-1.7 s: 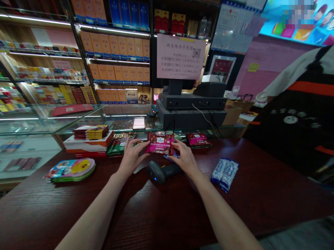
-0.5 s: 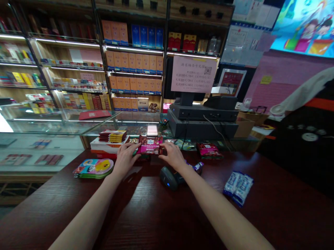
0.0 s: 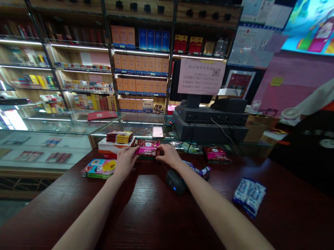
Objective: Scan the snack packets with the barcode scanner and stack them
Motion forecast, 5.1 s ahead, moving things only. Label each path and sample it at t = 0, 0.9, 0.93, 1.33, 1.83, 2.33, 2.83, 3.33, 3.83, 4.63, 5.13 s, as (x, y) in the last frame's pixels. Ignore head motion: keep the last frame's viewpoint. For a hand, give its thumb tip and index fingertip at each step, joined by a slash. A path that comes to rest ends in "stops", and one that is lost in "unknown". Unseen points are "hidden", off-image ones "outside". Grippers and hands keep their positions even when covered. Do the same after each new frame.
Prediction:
left hand: (137, 156)/(139, 146) (133, 154)/(135, 149) (133, 154)/(135, 149) (133, 154)/(136, 151) (134, 155)/(138, 151) (133, 155)/(137, 151) (141, 153)/(145, 148) (160, 152)/(164, 150) (178, 155)/(182, 151) (203, 162)/(206, 150) (212, 164)/(210, 150)
right hand: (157, 158)/(157, 149) (152, 157)/(152, 150) (152, 157)/(152, 150) (152, 157)/(152, 150) (152, 158)/(152, 150) (151, 157)/(152, 150) (160, 155)/(159, 149) (179, 160)/(176, 155) (198, 164)/(195, 159) (224, 162)/(220, 157) (227, 160)/(226, 154)

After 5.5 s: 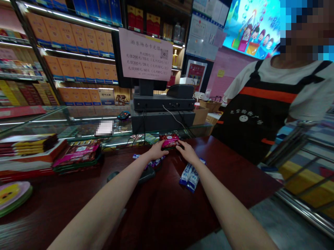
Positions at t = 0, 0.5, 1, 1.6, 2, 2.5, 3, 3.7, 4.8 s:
pink and brown snack packet: (170, 141) (168, 144) (165, 146) (147, 146) (132, 147) (123, 148) (121, 147) (126, 152) (123, 158)
left hand: (167, 152)/(165, 140) (165, 154)/(163, 143) (159, 158)/(162, 151) (136, 158)/(143, 149) (117, 162)/(122, 147) (104, 166)/(108, 149) (105, 164)/(106, 149) (107, 166)/(111, 154) (105, 154)/(100, 150)
right hand: (177, 147)/(177, 140) (177, 150)/(176, 144) (174, 154)/(171, 148) (156, 154)/(156, 147) (142, 159)/(141, 148) (132, 162)/(131, 149) (137, 158)/(130, 145) (140, 156)/(133, 151) (132, 154)/(134, 155)

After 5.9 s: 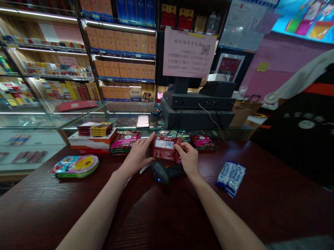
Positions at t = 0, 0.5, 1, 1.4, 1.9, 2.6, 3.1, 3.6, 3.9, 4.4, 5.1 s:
pink and brown snack packet: (166, 149) (164, 149) (164, 149) (159, 145) (150, 140) stops
black handheld barcode scanner: (165, 173) (165, 173) (165, 173) (165, 173) (165, 173) (165, 166) (170, 153) (169, 156) (170, 156) (166, 169) (163, 173)
left hand: (154, 156)/(154, 133) (151, 156)/(153, 134) (151, 156)/(156, 136) (149, 154)/(150, 135) (142, 150)/(139, 131) stops
right hand: (175, 145)/(176, 147) (173, 147)/(173, 149) (174, 146)/(174, 148) (173, 147)/(172, 143) (172, 175)/(167, 159) (171, 173)/(165, 161) (174, 163)/(171, 150) (175, 167)/(171, 153) (175, 166)/(172, 153) (173, 179)/(167, 162) (172, 182)/(165, 168)

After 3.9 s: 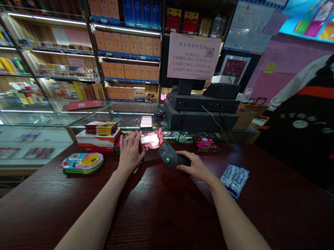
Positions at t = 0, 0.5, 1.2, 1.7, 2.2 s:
pink and brown snack packet: (150, 140) (151, 140) (152, 140) (158, 143) (165, 148)
black handheld barcode scanner: (172, 157) (168, 169) (166, 173) stops
left hand: (142, 150)/(141, 132) (142, 149)/(141, 132) (144, 149)/(142, 132) (148, 151)/(149, 134) (153, 154)/(157, 137)
right hand: (177, 167)/(174, 154) (175, 180)/(169, 163) (174, 183)/(167, 168) (178, 152)/(176, 146) (173, 151)/(173, 150)

